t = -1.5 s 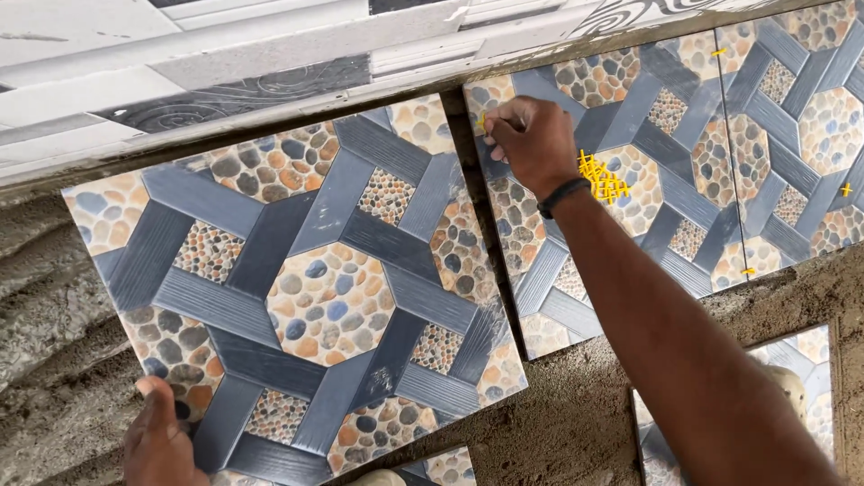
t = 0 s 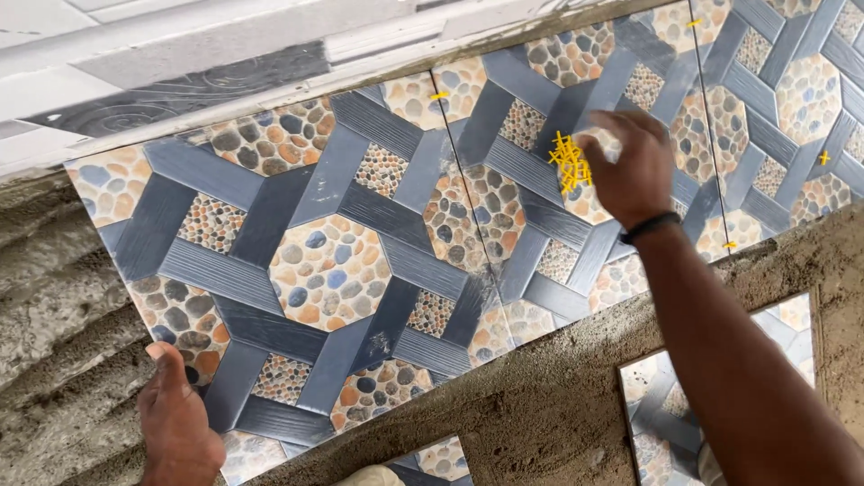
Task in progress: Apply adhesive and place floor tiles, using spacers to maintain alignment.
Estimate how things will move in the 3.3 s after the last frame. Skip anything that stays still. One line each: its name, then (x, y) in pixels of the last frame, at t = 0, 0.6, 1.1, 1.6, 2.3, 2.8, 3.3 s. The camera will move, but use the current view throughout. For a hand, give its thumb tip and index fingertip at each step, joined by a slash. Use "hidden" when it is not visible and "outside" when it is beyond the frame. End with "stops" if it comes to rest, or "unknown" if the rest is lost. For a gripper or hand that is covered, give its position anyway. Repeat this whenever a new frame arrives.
blue pebble-patterned floor tile: (324, 273) (327, 263) (334, 261) (325, 255) (328, 253) (330, 248) (330, 245)
yellow cross tile spacer: hidden (569, 131) (572, 275) (519, 325) (515, 323) stops
left hand: (152, 343)/(194, 350) (161, 335)/(186, 354) (174, 330)/(191, 345) (169, 327)/(183, 344) (174, 329)/(189, 345) (191, 313)/(194, 353) (318, 274)/(286, 294)
right hand: (583, 137)/(593, 111) (564, 119)/(558, 112) (581, 263)/(579, 260) (530, 324)/(536, 311) (522, 324)/(523, 329) (558, 270)/(564, 262) (560, 169)/(576, 112)

